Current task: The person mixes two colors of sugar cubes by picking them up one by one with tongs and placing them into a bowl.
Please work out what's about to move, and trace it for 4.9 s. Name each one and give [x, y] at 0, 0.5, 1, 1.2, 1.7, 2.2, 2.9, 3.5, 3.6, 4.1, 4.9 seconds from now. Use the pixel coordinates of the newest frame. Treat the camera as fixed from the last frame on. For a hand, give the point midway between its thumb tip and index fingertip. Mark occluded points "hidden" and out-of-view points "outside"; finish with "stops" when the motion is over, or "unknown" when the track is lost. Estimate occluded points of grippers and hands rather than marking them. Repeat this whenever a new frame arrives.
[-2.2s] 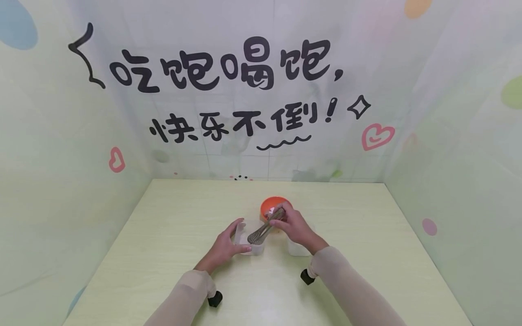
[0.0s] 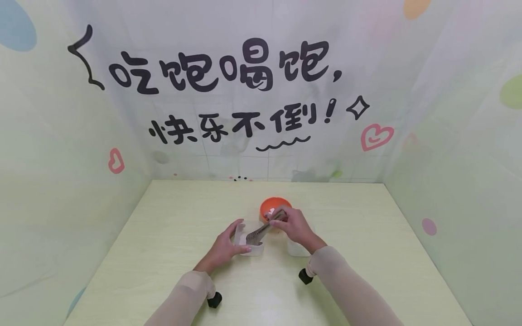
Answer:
metal tongs: [265, 227] [269, 222] [275, 213] [277, 211] [281, 209] [280, 210] [269, 223] [265, 230] [265, 230] [265, 233] [269, 225]
brown sugar cube: hidden hidden [256, 228] [257, 225] [261, 225] [259, 234] hidden hidden hidden hidden [252, 242]
right hand: [264, 221] [269, 214] [276, 206] [279, 204] [283, 202] [282, 203] [269, 215] [264, 222] [263, 223] [262, 225] [268, 216]

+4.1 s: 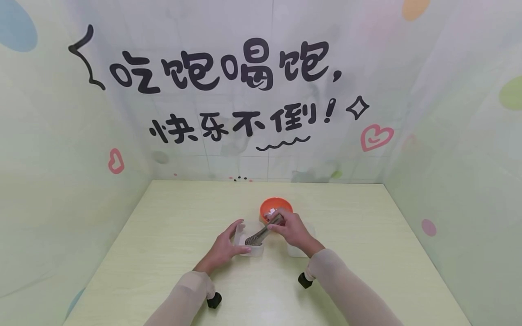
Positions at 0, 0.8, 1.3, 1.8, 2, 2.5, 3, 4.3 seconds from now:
metal tongs: [264, 231] [268, 223] [275, 214] [284, 208] [287, 206] [295, 202] [299, 201] [273, 219]
brown sugar cube: hidden [252, 240] [256, 231] [262, 223] [265, 220] [275, 213] [276, 216] hidden
right hand: [262, 224] [268, 215] [277, 206] [287, 200] [291, 199] [298, 196] [301, 196] [274, 209]

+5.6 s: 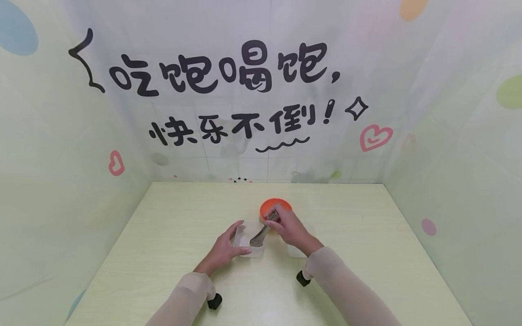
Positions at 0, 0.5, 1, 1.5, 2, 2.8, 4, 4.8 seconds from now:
metal tongs: [264, 230] [264, 228] [264, 230] [264, 227] [266, 221] [274, 212] [290, 202] [293, 203]
brown sugar cube: [260, 245] [260, 245] [258, 243] [255, 242] [253, 241] [257, 230] [272, 218] hidden
right hand: [260, 220] [261, 219] [259, 221] [261, 218] [265, 210] [277, 202] [292, 194] [296, 195]

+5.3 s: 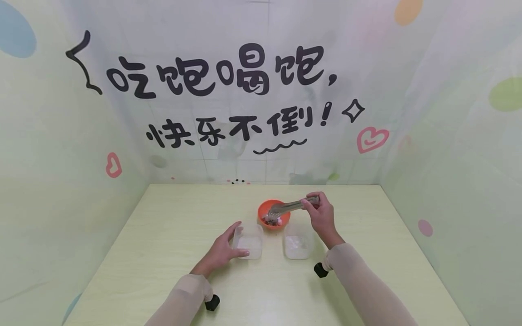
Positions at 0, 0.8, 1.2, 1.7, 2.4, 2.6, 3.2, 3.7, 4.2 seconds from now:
metal tongs: [294, 206] [303, 209] [311, 210] [319, 213] [324, 224] [325, 225] [322, 227] stops
left hand: [238, 236] [237, 236] [234, 238] [232, 241] [227, 244] [225, 245] [221, 247] [221, 249] [223, 251]
right hand: [297, 198] [307, 205] [315, 209] [322, 213] [326, 224] [327, 225] [326, 230] [324, 232] [323, 235]

